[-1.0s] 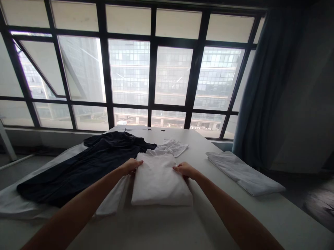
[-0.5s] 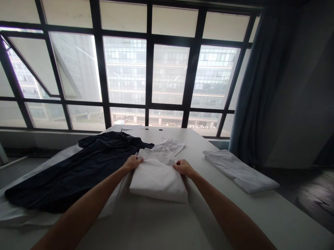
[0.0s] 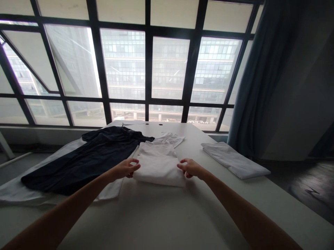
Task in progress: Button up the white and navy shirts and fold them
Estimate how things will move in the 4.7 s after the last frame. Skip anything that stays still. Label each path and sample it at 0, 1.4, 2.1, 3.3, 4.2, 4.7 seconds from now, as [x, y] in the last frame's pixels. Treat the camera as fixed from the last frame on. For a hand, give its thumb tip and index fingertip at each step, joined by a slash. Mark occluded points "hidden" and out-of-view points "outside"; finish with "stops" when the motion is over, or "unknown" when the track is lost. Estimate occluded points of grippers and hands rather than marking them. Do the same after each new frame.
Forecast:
folded white shirt: [158, 165] [159, 166] [159, 165] [158, 188] [160, 177] [156, 172]
right hand: [177, 165]/[180, 163] [178, 172]/[179, 163] [169, 170]/[166, 160] [157, 183]/[157, 174] [167, 157]/[170, 151] [159, 169]/[160, 162]

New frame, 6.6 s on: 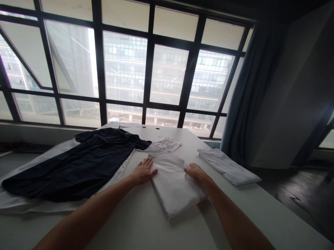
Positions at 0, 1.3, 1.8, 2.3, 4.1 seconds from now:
folded white shirt: [174, 183] [231, 164] [233, 163] [227, 166] [223, 164]
navy shirt: [83, 164] [83, 164] [83, 164] [83, 164] [162, 175]
left hand: [158, 169]/[154, 160] [149, 168]/[145, 161] [149, 168]/[145, 161] [148, 166]/[145, 163] [161, 163]/[161, 165]
right hand: [184, 168]/[187, 167] [208, 161]/[210, 158] [219, 166]/[215, 167] [200, 163]/[203, 162] [188, 136]/[193, 129]

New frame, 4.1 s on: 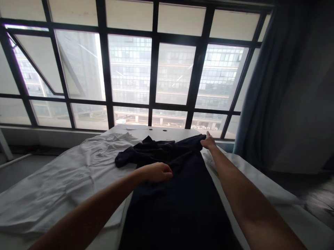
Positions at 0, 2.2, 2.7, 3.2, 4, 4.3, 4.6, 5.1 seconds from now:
navy shirt: [175, 189] [162, 192] [158, 183] [158, 189] [159, 203] stops
right hand: [202, 141]/[207, 133] [187, 168]/[191, 166] [171, 153]/[171, 151] [177, 162]/[176, 159] [161, 156]/[163, 160] [161, 156]/[162, 155] [171, 158]/[171, 156] [180, 155]/[176, 155]

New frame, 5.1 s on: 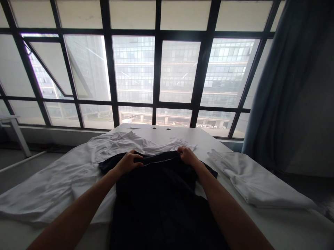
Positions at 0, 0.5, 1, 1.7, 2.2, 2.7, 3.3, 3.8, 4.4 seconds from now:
navy shirt: [159, 200] [159, 197] [160, 192] [158, 195] [158, 197] [158, 198] [159, 199] stops
left hand: [143, 165]/[143, 158] [135, 152]/[132, 154] [146, 151]/[148, 144] [158, 156]/[160, 154] [154, 155]/[159, 151] [155, 155]/[158, 156] [160, 153]/[159, 156] [161, 154]/[160, 157] [163, 158]/[163, 159]
right hand: [181, 154]/[177, 154] [187, 159]/[176, 152] [175, 148]/[174, 148] [161, 162]/[158, 160] [161, 159]/[158, 158] [162, 160]/[159, 159] [164, 157]/[161, 155] [162, 156]/[160, 155] [164, 156]/[163, 158]

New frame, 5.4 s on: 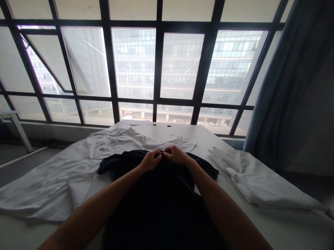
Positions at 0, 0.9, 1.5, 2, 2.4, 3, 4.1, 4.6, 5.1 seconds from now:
left hand: [162, 156]/[163, 157] [162, 155]/[162, 155] [161, 154]/[159, 153] [158, 149]/[154, 149] [159, 158]/[158, 159] [159, 165]/[167, 165] [152, 149]/[153, 151] [155, 154]/[158, 155] [158, 157]/[159, 158]
right hand: [164, 154]/[163, 155] [164, 152]/[161, 153] [164, 153]/[162, 153] [167, 147]/[167, 146] [168, 145]/[168, 143] [166, 162]/[168, 164] [169, 155]/[167, 151] [162, 157]/[164, 150] [163, 153]/[165, 150]

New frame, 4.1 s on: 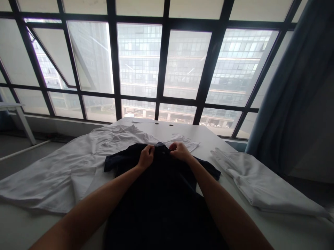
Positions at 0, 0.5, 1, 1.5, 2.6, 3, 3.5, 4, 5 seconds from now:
left hand: [154, 147]/[156, 149] [157, 152]/[161, 153] [160, 155]/[161, 156] stops
right hand: [171, 153]/[170, 149] [164, 155]/[166, 148] [166, 152]/[167, 148] [164, 153]/[166, 149] [162, 152]/[162, 150] [164, 154]/[162, 150] [164, 156]/[161, 153] stops

